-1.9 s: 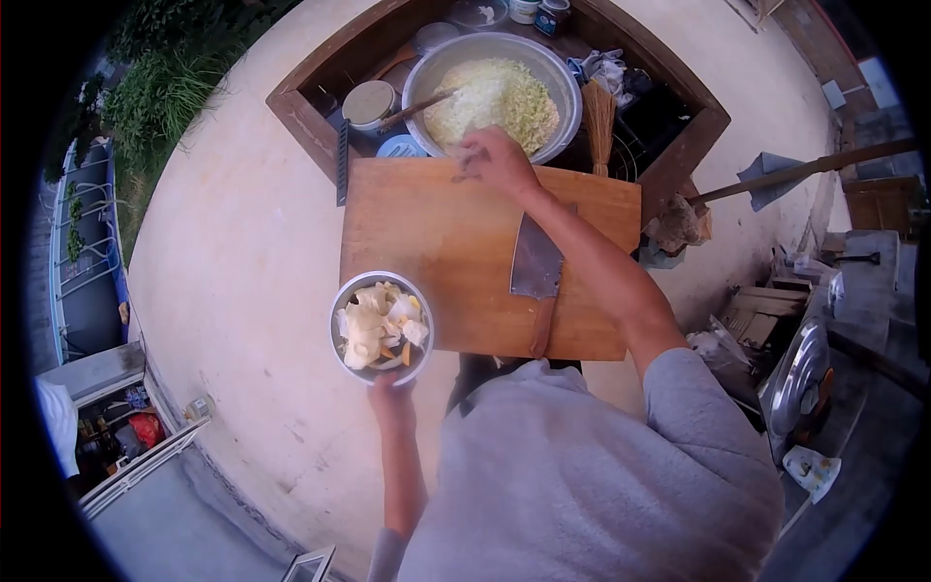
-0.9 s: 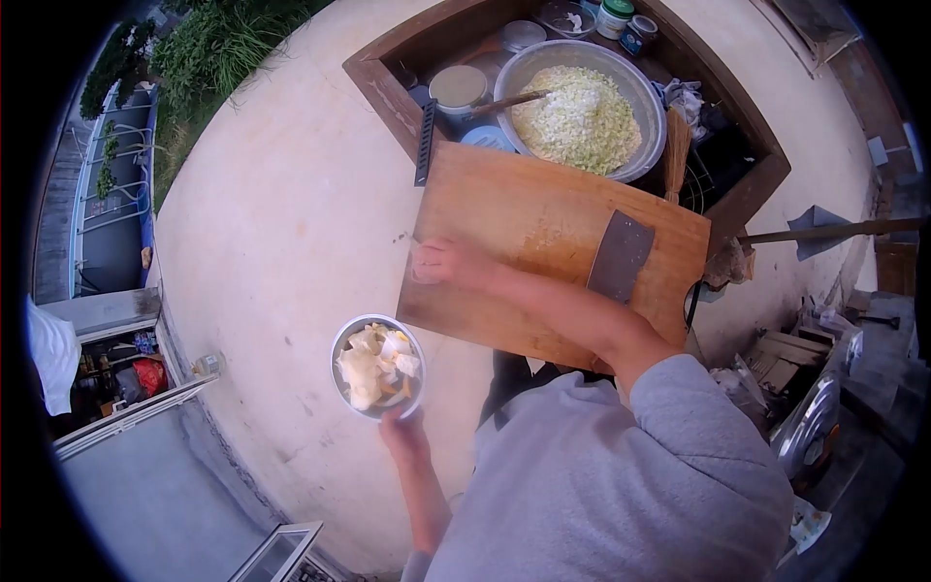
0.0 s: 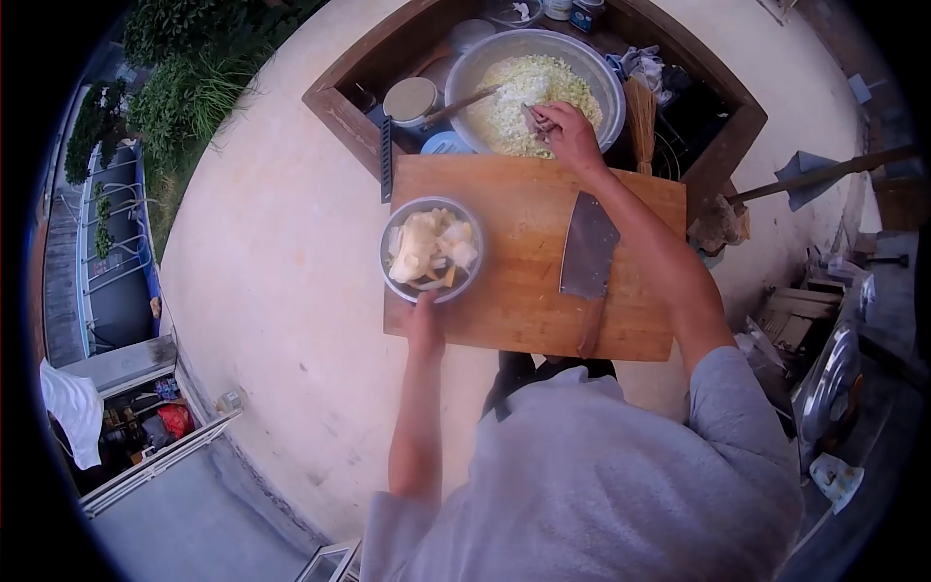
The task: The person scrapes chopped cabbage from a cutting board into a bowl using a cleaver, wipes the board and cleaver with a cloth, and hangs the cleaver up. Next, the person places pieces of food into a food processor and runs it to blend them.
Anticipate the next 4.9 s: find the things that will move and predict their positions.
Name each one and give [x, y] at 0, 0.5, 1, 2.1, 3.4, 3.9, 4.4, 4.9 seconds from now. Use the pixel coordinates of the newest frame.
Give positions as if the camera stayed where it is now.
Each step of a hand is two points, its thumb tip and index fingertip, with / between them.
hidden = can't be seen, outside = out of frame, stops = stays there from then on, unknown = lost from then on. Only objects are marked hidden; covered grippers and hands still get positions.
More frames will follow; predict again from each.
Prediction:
steel cleaver with wooden handle: [589, 252] [589, 252] [590, 251] [441, 289] [554, 199] [537, 177] [526, 125] [531, 146]
crumpled wiping cloth: [538, 124] [654, 280] [643, 305] [523, 125] [632, 105] [571, 85] [571, 78] [596, 71]
left hand: [428, 289]/[428, 281] [601, 338]/[575, 321] [571, 330]/[566, 317] [473, 400]/[468, 374] [557, 314]/[559, 292] [497, 283]/[534, 264] [489, 223]/[511, 224] [495, 243]/[512, 245]
right hand: [555, 129]/[538, 109] [653, 300]/[660, 270] [645, 331]/[642, 307] [540, 141]/[522, 130] [632, 120]/[627, 99] [583, 110]/[574, 87] [582, 87]/[574, 67] [604, 83]/[595, 65]

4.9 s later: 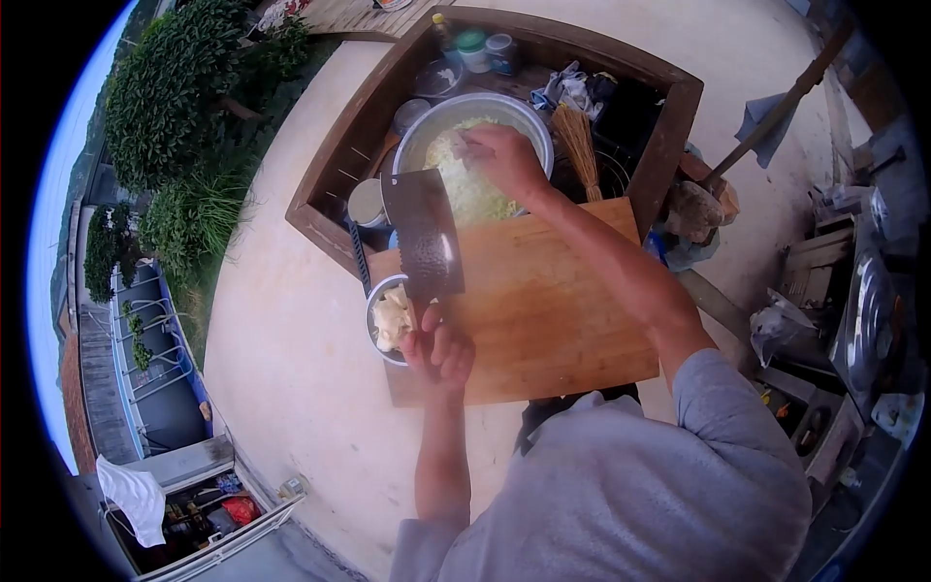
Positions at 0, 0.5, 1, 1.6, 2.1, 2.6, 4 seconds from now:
steel cleaver with wooden handle: [425, 240] [442, 261] [428, 282] [399, 324] [480, 328] [500, 312] [480, 335]
crumpled wiping cloth: [465, 145] [462, 181] [490, 289] [484, 241] [570, 252] [578, 255] [578, 255]
black slotted blade guard: [359, 256] [359, 256] [359, 256] [359, 256] [359, 256] [359, 256] [284, 356]
left hand: [409, 329]/[425, 327] [424, 346]/[443, 343] [415, 368]/[433, 360] [407, 425]/[421, 415] [491, 409]/[487, 405] [522, 375]/[512, 368] [318, 373]/[314, 373]
right hand: [476, 153]/[462, 141] [480, 201]/[467, 179] [517, 304]/[491, 298] [499, 251]/[484, 247] [585, 279]/[561, 264] [535, 346]/[545, 325] [511, 388]/[509, 336]

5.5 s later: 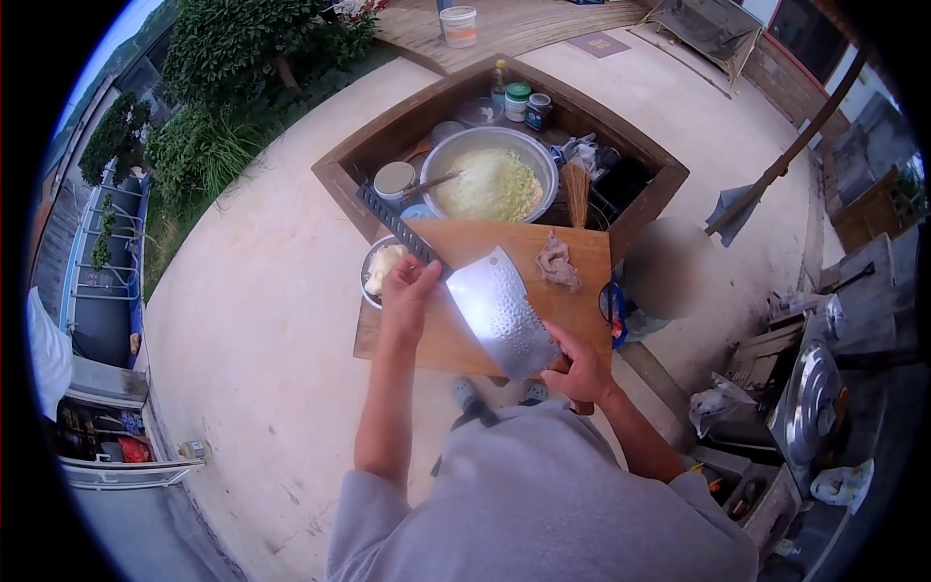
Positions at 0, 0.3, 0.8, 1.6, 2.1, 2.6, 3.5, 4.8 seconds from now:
steel cleaver with wooden handle: [502, 316] [519, 311] [554, 286] [540, 291] [509, 291] [515, 285] [565, 292] outside
black slotted blade guard: [400, 228] [456, 240] [524, 281] [514, 305] [485, 308] [496, 289] [565, 281] hidden
left hand: [438, 266]/[431, 266] [481, 291]/[481, 290] [540, 332]/[541, 330] [493, 222]/[502, 211] [466, 231]/[475, 220] [488, 273]/[489, 259] [591, 301]/[577, 285] outside
right hand: [547, 373]/[542, 321] [554, 366]/[552, 317] [567, 340]/[575, 298] [560, 354]/[569, 304] [523, 357]/[537, 309] [534, 344]/[543, 302] [576, 372]/[585, 339] outside

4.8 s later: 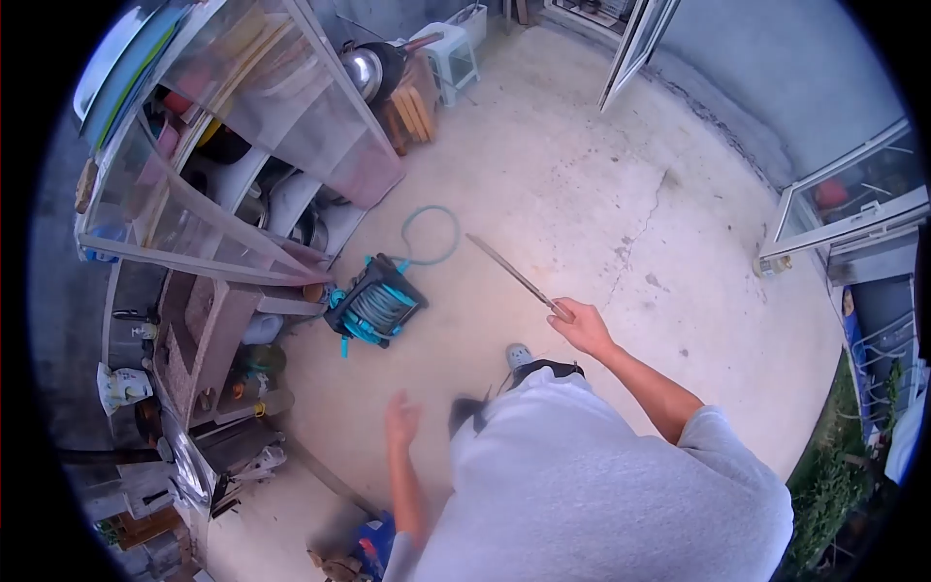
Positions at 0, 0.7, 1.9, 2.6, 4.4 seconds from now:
steel cleaver with wooden handle: [515, 274] [594, 69] outside outside hidden
black slotted blade guard: hidden [579, 67] outside outside hidden
left hand: [419, 406]/[402, 391] [464, 62]/[472, 58] outside outside outside
right hand: [551, 319]/[552, 308] [584, 95]/[583, 98] outside outside unknown

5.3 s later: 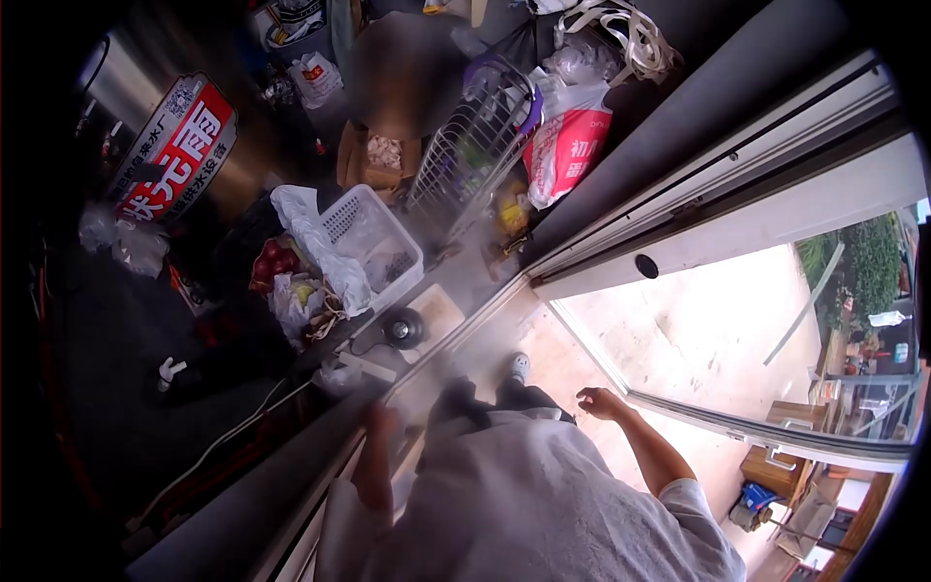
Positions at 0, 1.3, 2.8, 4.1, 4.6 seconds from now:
left hand: [392, 411]/[381, 408] [667, 450]/[670, 441] [770, 424]/[767, 420] [816, 448]/[816, 447] [821, 457]/[822, 453]
right hand: [580, 403]/[578, 396] [622, 531]/[618, 529] [741, 497]/[739, 495] [787, 490]/[786, 490] [809, 485]/[808, 484]

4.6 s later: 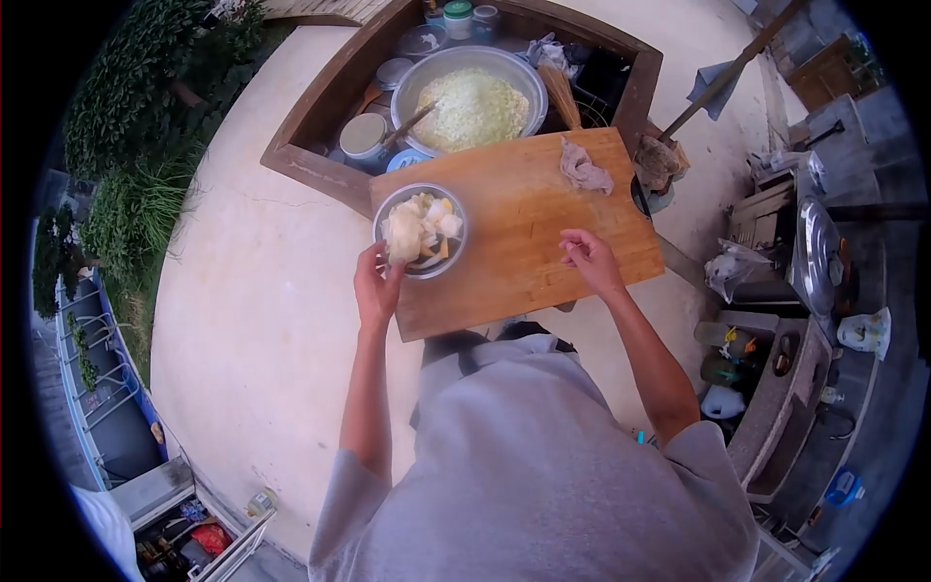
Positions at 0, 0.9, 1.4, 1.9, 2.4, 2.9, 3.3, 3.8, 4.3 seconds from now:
crumpled wiping cloth: [585, 169] [585, 169] [585, 169] [585, 169] [586, 168] [577, 165] [564, 188] stops
small white food piece: [451, 226] [446, 219] [487, 225] [450, 218] hidden hidden hidden hidden hidden
left hand: [402, 263]/[384, 243] [391, 225]/[385, 208] [429, 242]/[429, 211] [390, 241]/[377, 216] [380, 247]/[364, 229] [384, 254]/[379, 239] [384, 254]/[388, 249] stops
right hand: [567, 245]/[561, 236] [452, 229]/[459, 221] [490, 232]/[494, 230] [460, 232]/[465, 210] [558, 202]/[562, 172] [572, 187]/[575, 175] [562, 207]/[565, 200] stops

